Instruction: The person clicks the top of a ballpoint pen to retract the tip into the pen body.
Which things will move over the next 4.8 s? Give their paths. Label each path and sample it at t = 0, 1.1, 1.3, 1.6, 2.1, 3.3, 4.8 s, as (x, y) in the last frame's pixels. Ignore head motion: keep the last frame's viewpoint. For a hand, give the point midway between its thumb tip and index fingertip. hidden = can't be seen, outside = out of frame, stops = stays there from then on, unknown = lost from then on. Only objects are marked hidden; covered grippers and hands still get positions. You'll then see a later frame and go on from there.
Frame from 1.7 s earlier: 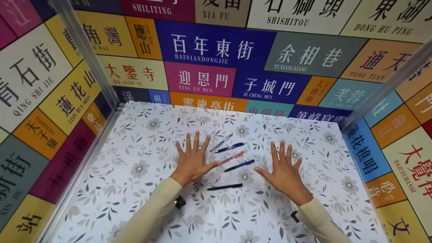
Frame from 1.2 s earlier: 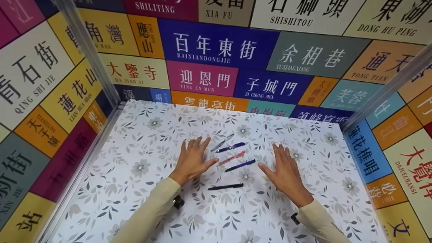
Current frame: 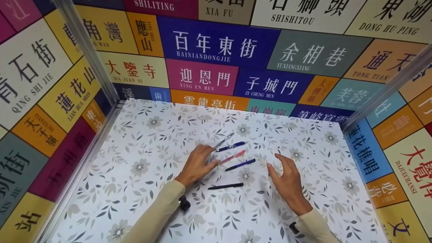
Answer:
black ballpoint pen: (226, 186) (226, 186) (226, 186) (226, 186) (226, 186) (227, 186) (232, 176)
left hand: (221, 152) (226, 165) (227, 168) (229, 174) (229, 182) (228, 184) (234, 174)
right hand: (275, 157) (279, 163) stops

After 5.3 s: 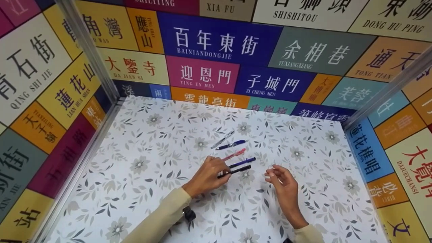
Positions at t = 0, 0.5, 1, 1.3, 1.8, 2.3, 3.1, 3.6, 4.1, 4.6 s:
black ballpoint pen: (232, 172) (236, 172) (239, 172) (240, 172) (242, 173) (242, 173) (244, 175) stops
left hand: (235, 171) (238, 171) (241, 172) (242, 171) (244, 172) (245, 172) (247, 173) (248, 174) (249, 175) (250, 177)
right hand: (275, 166) (270, 167) (267, 166) (265, 165) (263, 165) (262, 166) (261, 165) (258, 162) (256, 162) (254, 163)

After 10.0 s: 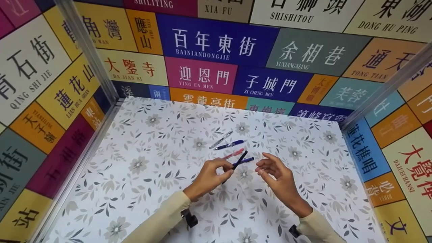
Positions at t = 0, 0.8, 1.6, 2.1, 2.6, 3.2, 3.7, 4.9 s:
black ballpoint pen: (234, 167) (217, 166) (203, 163) (198, 160) (195, 158) (194, 158) (195, 159) (207, 157)
left hand: (238, 168) (222, 165) (207, 161) (203, 160) (201, 157) (199, 156) (198, 155) (213, 147)
right hand: (264, 160) (273, 162) (280, 165) (282, 166) (284, 168) (285, 168) (285, 168) (284, 172)

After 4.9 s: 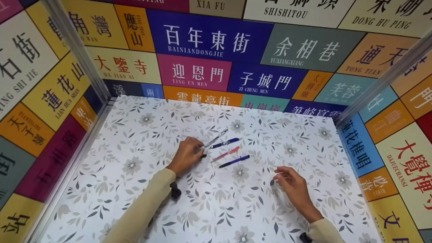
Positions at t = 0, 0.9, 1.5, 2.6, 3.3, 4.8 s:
clear gray ballpoint pen: (216, 138) (216, 138) (218, 136) (217, 135) (216, 135) (226, 148)
left hand: (208, 145) (217, 137) (221, 137) (219, 135) (221, 133) (231, 145)

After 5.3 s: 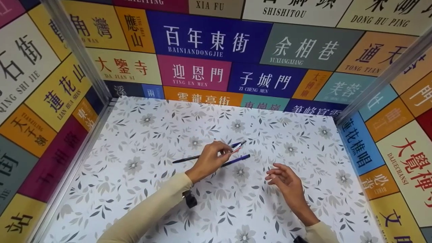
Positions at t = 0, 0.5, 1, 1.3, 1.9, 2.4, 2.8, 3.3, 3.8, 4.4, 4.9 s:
clear gray ballpoint pen: (232, 152) (236, 156) (240, 161) (242, 163) (247, 168) (249, 170) (249, 171) (250, 171) (250, 172) stops
left hand: (236, 149) (240, 153) (244, 159) (245, 161) (251, 164) (254, 167) (254, 166) (254, 167) (254, 169) (255, 172) (255, 176)
right hand: (276, 167) (275, 166) (272, 165) (269, 164) (264, 160) (261, 158) (261, 157) (261, 157) (260, 157) stops

